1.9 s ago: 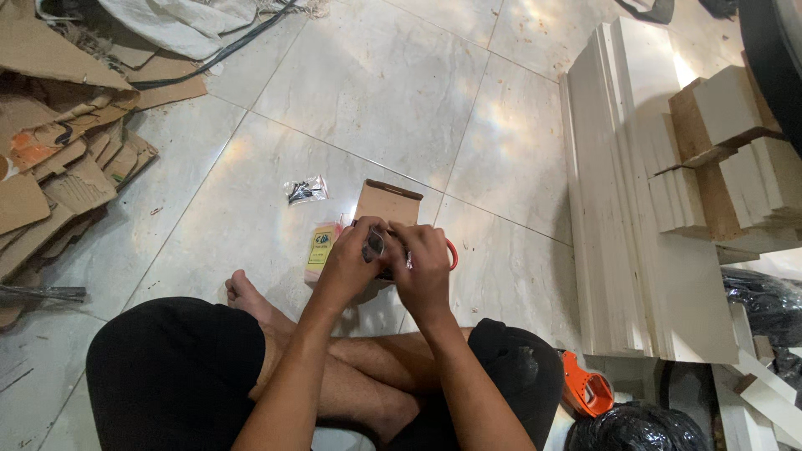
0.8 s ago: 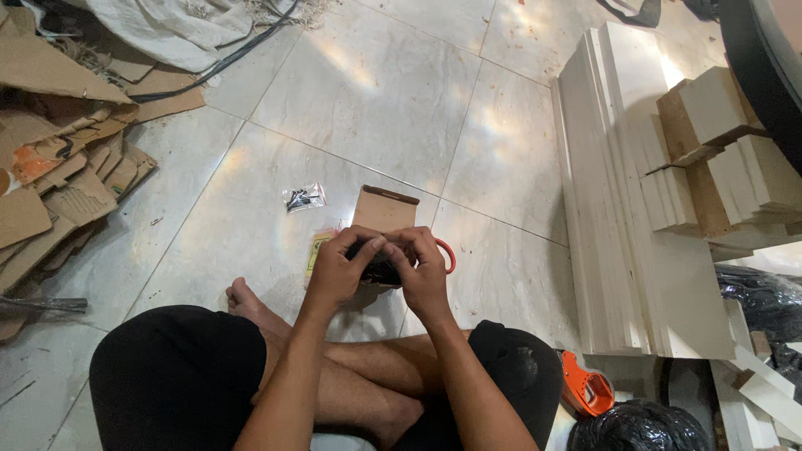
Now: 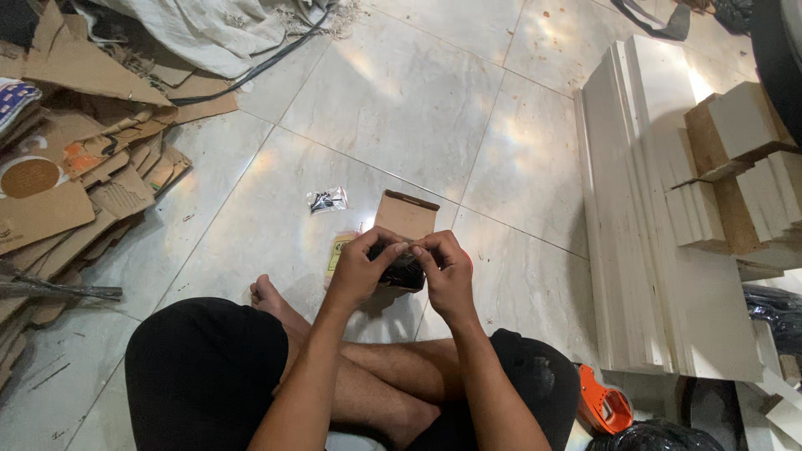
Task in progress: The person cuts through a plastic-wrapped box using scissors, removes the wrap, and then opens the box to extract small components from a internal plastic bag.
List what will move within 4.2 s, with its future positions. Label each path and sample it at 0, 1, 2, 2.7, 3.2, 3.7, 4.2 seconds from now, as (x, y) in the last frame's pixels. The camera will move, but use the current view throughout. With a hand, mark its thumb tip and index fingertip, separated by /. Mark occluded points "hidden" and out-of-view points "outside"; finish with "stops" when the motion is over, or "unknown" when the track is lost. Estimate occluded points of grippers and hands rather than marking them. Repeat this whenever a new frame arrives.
small clear zip bag of black screws: (401, 257) (292, 198) stops
left hand: (403, 245)/(402, 244) (356, 256)/(346, 244) (352, 253)/(334, 245) (339, 259)/(345, 260) (338, 260)/(340, 259) (341, 248)/(345, 247) (393, 245)/(390, 229)
right hand: (413, 247)/(412, 247) (389, 218)/(388, 211) (347, 302)/(356, 301) (350, 291)/(351, 285) (357, 289)/(352, 272) (360, 281)/(357, 273) (407, 247)/(405, 260)

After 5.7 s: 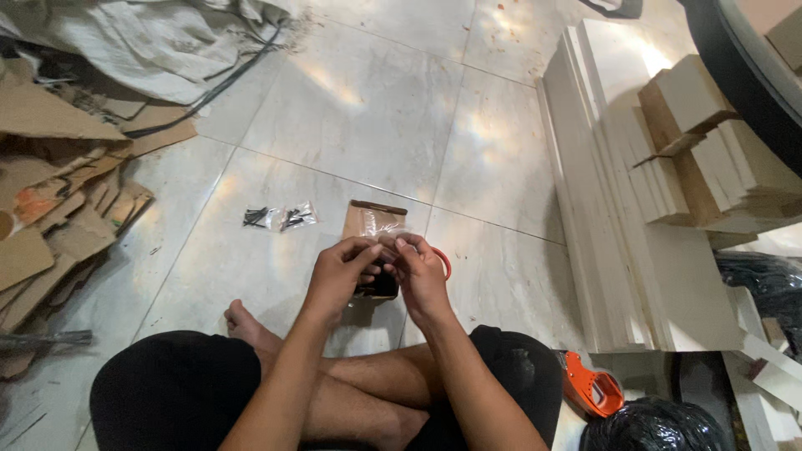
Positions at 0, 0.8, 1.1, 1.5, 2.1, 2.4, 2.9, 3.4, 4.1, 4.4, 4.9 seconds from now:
small clear zip bag for screws: (386, 248) (365, 264) (362, 265) (374, 272) (374, 269) (371, 273) (378, 261) (380, 261) (378, 271) (372, 276) (365, 278)
left hand: (378, 249)/(377, 247) (369, 252)/(364, 266) (374, 260)/(368, 274) (374, 275)/(361, 281) (372, 299)/(375, 261) (368, 286)/(371, 256) (362, 256)/(366, 261) (360, 249)/(367, 259) (377, 285)/(381, 247) (376, 279)/(383, 260) (371, 285)/(370, 270)
right hand: (399, 241)/(398, 238) (355, 278)/(370, 264) (365, 277)/(368, 270) (384, 268)/(385, 270) (367, 281)/(373, 268) (377, 269)/(375, 261) (395, 252)/(393, 256) (397, 250)/(397, 253) (378, 264)/(381, 264) (380, 266)/(384, 274) (368, 272)/(379, 266)

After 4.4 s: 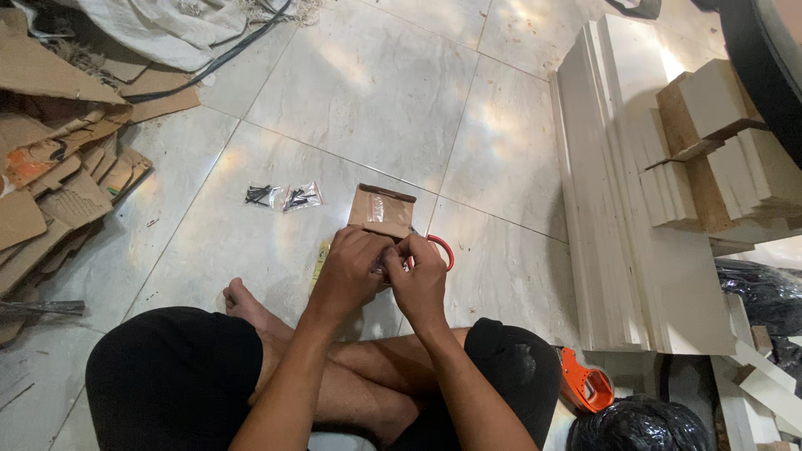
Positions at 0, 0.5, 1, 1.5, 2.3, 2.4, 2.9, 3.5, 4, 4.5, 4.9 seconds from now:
small clear zip bag for screws: (382, 261) (375, 262) (364, 254) (354, 246) (344, 240) (343, 240) (369, 251) (367, 253) (355, 244) (361, 249) (370, 253)
left hand: (386, 264)/(394, 245) (379, 270)/(379, 255) (372, 272)/(379, 260) (368, 250)/(361, 246) (365, 243)/(350, 240) (365, 242)/(350, 239) (388, 260)/(379, 247) (384, 255)/(375, 244) (376, 244)/(361, 238) (380, 251)/(367, 242) (388, 261)/(377, 246)
right hand: (391, 251)/(395, 259) (379, 256)/(390, 251) (364, 278)/(360, 270) (397, 240)/(391, 236) (384, 254)/(389, 251) (392, 248)/(395, 245) (379, 241)/(379, 233) (371, 246)/(374, 230) (376, 259)/(381, 257) (411, 232)/(410, 231) (377, 243)/(378, 237)

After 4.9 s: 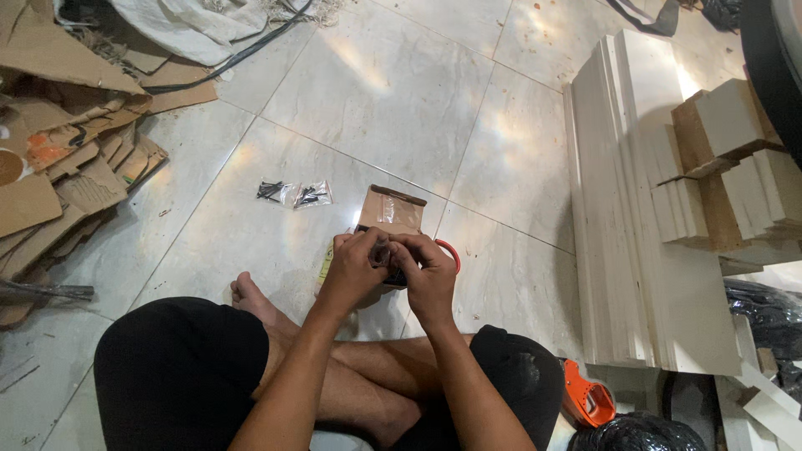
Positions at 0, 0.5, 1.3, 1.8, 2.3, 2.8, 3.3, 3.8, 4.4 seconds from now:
small clear zip bag for screws: (380, 253) (376, 253) (370, 245) (365, 245) (382, 254) (358, 238) (363, 246) (377, 252) (363, 245)
left hand: (397, 262)/(387, 247) (389, 259)/(384, 242) (384, 240)/(373, 240) (389, 247)/(377, 243) (398, 261)/(388, 247) (386, 236)/(371, 231) (387, 243)/(372, 239) (397, 251)/(386, 245) (388, 244)/(374, 237)
right hand: (389, 244)/(390, 238) (392, 245)/(394, 237) (390, 261)/(391, 252) (391, 261)/(394, 254) (408, 242)/(415, 233) (389, 260)/(390, 251) (388, 256)/(394, 255) (391, 244)/(394, 239) (395, 262)/(397, 255)

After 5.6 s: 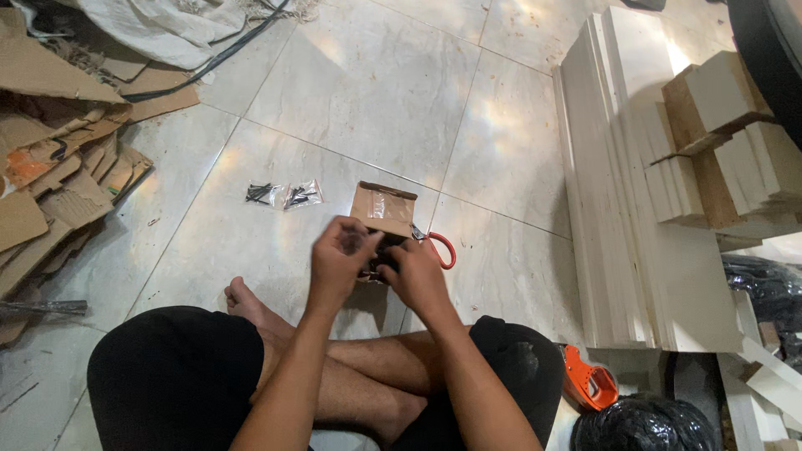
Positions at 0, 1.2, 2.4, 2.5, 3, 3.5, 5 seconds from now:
small clear zip bag for screws: (350, 241) (368, 250) (368, 262) (370, 260) (377, 253) (381, 258) (314, 206)
left hand: (379, 237)/(364, 234) (378, 251)/(374, 242) (361, 228)/(359, 236) (368, 232)/(362, 234) (370, 235)/(373, 240) (379, 245)/(381, 245) (323, 258)/(324, 256)
right hand: (383, 268)/(387, 255) (375, 251)/(376, 230) (365, 263)/(367, 262) (378, 255)/(380, 253) (377, 253)/(383, 247) (383, 252)/(384, 248) (410, 236)/(407, 230)

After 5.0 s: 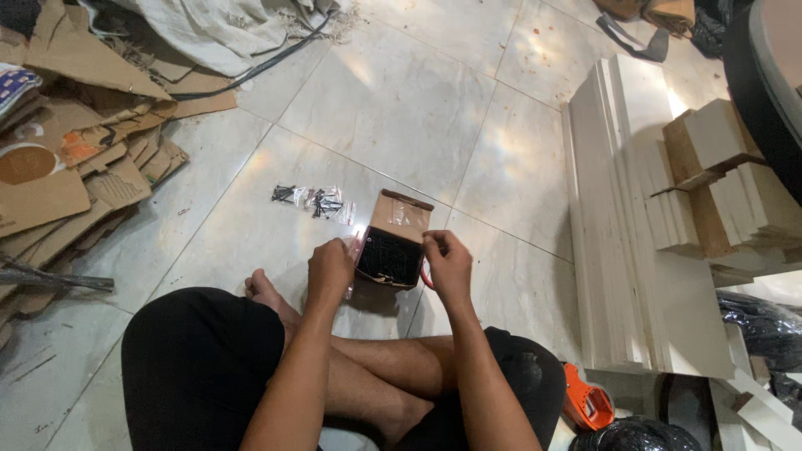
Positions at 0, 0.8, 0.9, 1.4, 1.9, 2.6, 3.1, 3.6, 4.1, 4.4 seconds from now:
small empty clear zip bag: (403, 215) (397, 221) (394, 235) (394, 237) (392, 242) (401, 246) (394, 244) (393, 256) (400, 255) (402, 253)
left hand: (343, 256)/(342, 255) (379, 225)/(378, 230) (380, 226)/(380, 233) (378, 219)/(390, 255) (384, 231)/(382, 231) (401, 240)/(391, 252) (385, 250)/(380, 255) (402, 257)/(414, 247) (418, 280)/(417, 230) (402, 262)/(405, 232)
right hand: (428, 240)/(425, 234) (391, 241)/(409, 215) (396, 245)/(402, 230) (418, 234)/(408, 228) (417, 252)/(409, 221) (404, 248)/(405, 251) (394, 257)/(398, 261) (406, 253)/(408, 259) (408, 243)/(410, 251) (406, 250)/(408, 247)

